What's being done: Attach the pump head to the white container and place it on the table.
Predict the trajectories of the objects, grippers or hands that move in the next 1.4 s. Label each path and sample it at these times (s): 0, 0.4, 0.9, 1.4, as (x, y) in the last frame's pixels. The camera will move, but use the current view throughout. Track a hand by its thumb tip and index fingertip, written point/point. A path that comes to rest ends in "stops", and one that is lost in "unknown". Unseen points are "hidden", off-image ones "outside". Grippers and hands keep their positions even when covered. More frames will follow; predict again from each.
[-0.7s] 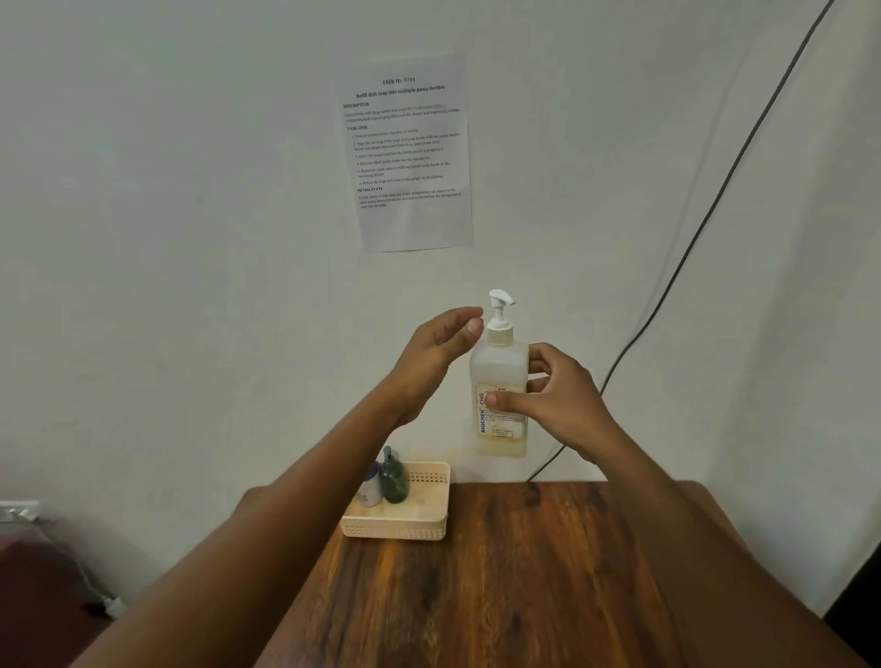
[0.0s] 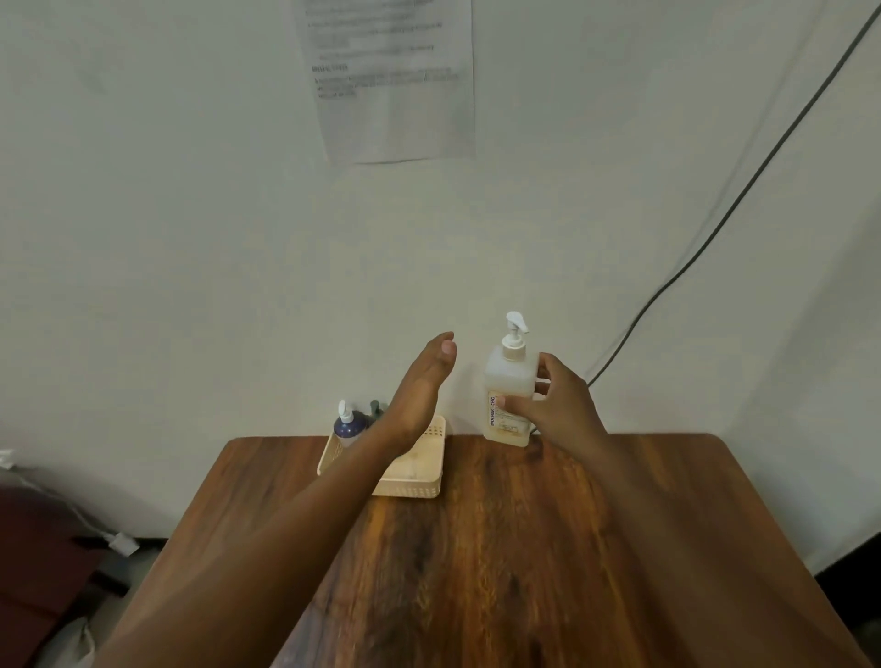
white pump bottle: (511, 390) (503, 408) (498, 421) (503, 422)
left hand: (450, 339)/(452, 329) (455, 381)/(455, 376) (454, 405)/(452, 399) (454, 424)/(450, 417)
right hand: (497, 401)/(521, 363) (493, 422)/(509, 388) (491, 434)/(501, 401) (499, 436)/(511, 408)

